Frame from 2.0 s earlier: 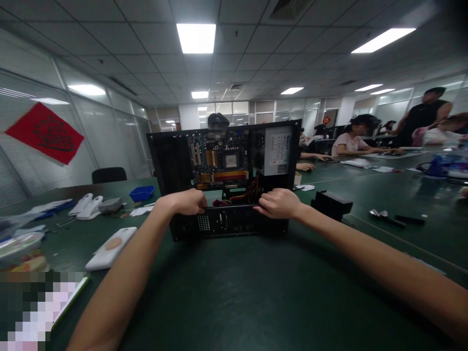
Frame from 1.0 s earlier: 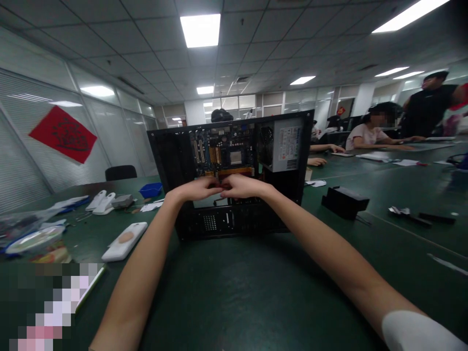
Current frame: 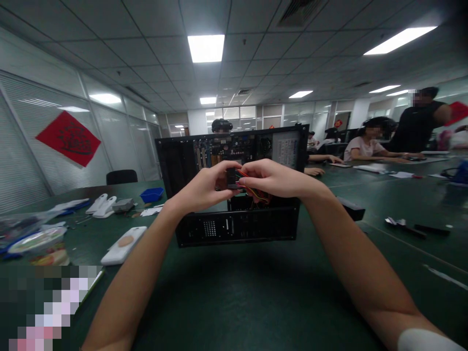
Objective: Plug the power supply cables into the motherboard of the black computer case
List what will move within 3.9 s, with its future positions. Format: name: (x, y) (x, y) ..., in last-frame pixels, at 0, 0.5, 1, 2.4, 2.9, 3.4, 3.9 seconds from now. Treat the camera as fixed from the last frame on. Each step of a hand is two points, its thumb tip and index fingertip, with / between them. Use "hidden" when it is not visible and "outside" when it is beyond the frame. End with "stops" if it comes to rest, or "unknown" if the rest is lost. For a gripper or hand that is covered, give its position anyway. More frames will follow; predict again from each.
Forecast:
multicolored power cable bundle with black connector: (245, 186) (244, 187) (239, 190) (239, 187) (238, 197) stops
left hand: (240, 197)/(244, 170) (239, 197)/(242, 171) (234, 195)/(241, 173) (230, 178)/(232, 175) (230, 191)/(232, 191) stops
right hand: (236, 184)/(243, 187) (234, 186)/(243, 189) (229, 187)/(235, 192) (242, 176)/(233, 171) (249, 194)/(246, 193) (248, 196)/(246, 195) (240, 191)/(236, 191)

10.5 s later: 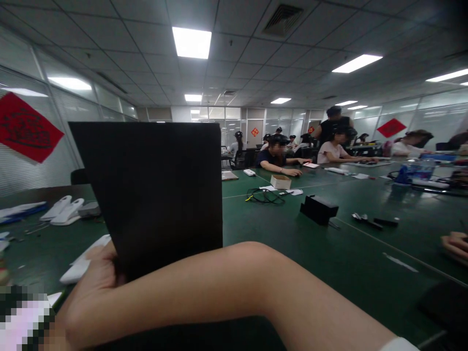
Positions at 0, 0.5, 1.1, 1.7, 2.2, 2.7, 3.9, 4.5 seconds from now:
black computer case: hidden hidden (223, 193) (229, 182) stops
multicolored power cable bundle with black connector: hidden hidden (217, 212) (217, 212) (229, 204) (214, 195) (243, 184) (240, 186)

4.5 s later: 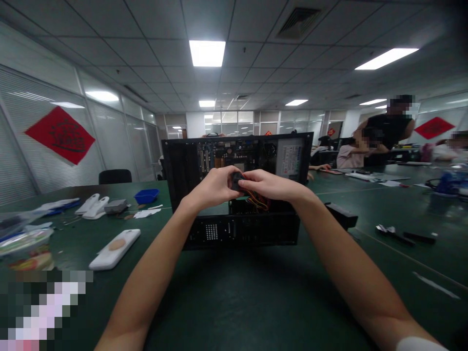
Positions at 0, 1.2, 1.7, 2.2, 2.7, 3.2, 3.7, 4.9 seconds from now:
multicolored power cable bundle with black connector: (247, 190) (253, 176) (249, 173) (238, 195) (242, 202) (241, 202) stops
left hand: (242, 195)/(243, 178) (238, 173)/(240, 152) (237, 166)/(238, 162) (232, 187)/(237, 187) (234, 195)/(237, 198) stops
right hand: (236, 184)/(235, 190) (245, 161)/(247, 165) (236, 162)/(236, 165) (243, 184)/(235, 182) (253, 197)/(251, 196) (249, 199)/(247, 197) (243, 195)/(241, 195) (248, 195)/(245, 198)

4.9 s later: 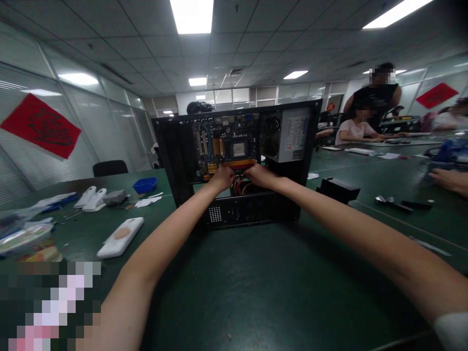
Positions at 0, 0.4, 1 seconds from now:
left hand: (234, 178)/(235, 180) (234, 177)/(236, 180) (233, 181)/(230, 189)
right hand: (249, 177)/(246, 180) (248, 177)/(247, 180) (274, 195)/(285, 193)

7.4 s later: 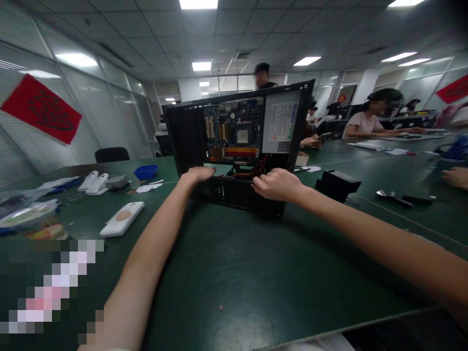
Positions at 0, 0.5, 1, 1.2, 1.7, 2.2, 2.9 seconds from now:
multicolored power cable bundle with black connector: (240, 175) (240, 175) (240, 175) (236, 176) (225, 174) (241, 157) (244, 151)
right hand: (254, 185)/(261, 186) (264, 181)/(273, 181) (260, 186)/(270, 185) (251, 179)/(258, 180) (224, 178)/(229, 178) (249, 166)/(259, 169) (244, 165)/(250, 168)

